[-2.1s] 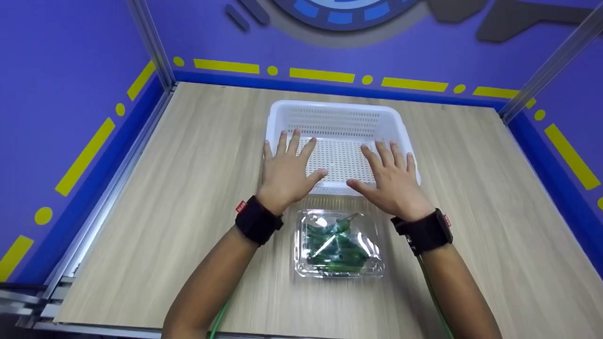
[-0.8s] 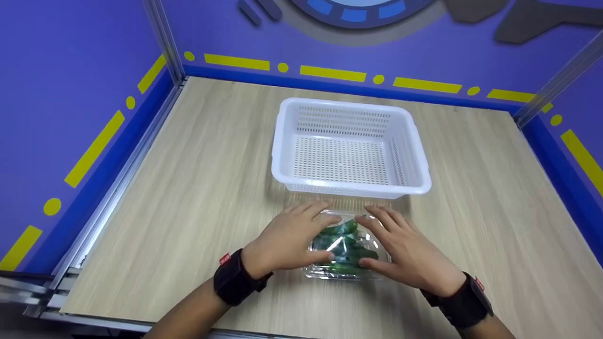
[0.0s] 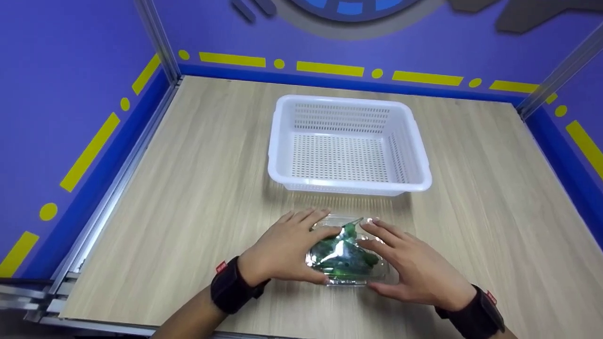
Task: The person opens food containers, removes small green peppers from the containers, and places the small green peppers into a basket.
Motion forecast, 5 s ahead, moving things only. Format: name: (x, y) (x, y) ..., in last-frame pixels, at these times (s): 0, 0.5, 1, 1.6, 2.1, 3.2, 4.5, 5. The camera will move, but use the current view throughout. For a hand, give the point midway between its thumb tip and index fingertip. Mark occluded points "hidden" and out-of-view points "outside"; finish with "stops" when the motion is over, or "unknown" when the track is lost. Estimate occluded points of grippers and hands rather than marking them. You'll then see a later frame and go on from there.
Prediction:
clear plastic clamshell container: (344, 251) (342, 248) (342, 247) (343, 243) (342, 241) stops
left hand: (339, 257) (337, 255) (336, 254) (336, 253) (339, 262) (326, 258) (324, 220) (328, 219)
right hand: (366, 266) (366, 268) (365, 268) (365, 264) (365, 265) (366, 264) (371, 250) (370, 248)

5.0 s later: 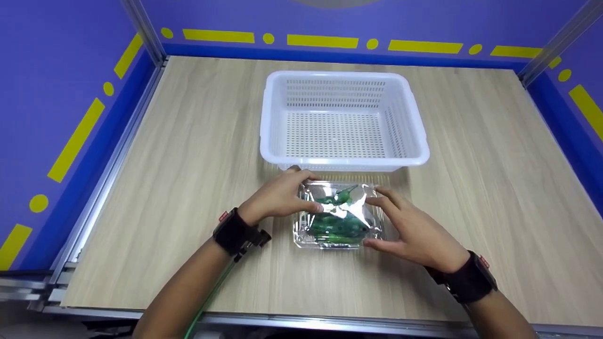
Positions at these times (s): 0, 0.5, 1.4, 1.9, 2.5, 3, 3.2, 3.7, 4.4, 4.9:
left hand: (324, 198) (325, 197) (329, 196) (331, 197) (349, 228) (342, 233) (341, 233) (340, 233) (342, 231) (325, 231)

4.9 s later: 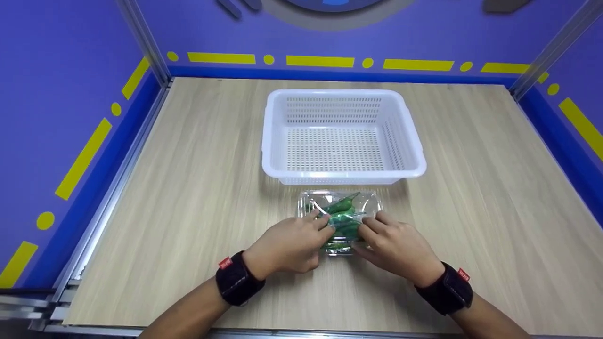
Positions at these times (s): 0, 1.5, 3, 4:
clear plastic clamshell container: (340, 222) (340, 231) (345, 251) (349, 241)
left hand: (327, 244) (326, 228) (335, 289) (305, 251)
right hand: (363, 243) (372, 224) (403, 213) (437, 230)

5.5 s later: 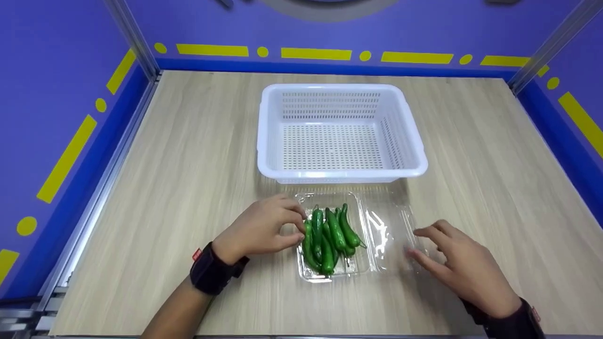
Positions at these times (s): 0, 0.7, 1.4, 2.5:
small green pepper: (348, 230) (348, 230) (344, 223) (358, 190)
left hand: (306, 238) (305, 192) (297, 183) (297, 185)
right hand: (412, 248) (354, 245) (353, 241) (377, 200)

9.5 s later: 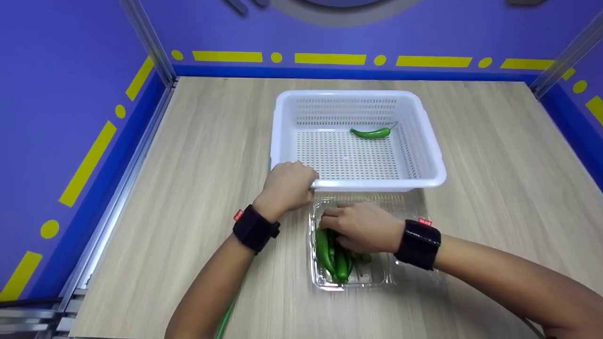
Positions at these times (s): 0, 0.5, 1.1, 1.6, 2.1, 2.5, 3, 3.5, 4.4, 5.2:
small green pepper: (332, 242) (332, 240) (331, 238) (335, 235) (331, 232) (336, 202) (342, 161) (356, 133) (369, 120) (367, 134)
right hand: (333, 234) (334, 237) (338, 236) (341, 236) (341, 233) (348, 208) (356, 168) (367, 142) (376, 127) (378, 140)

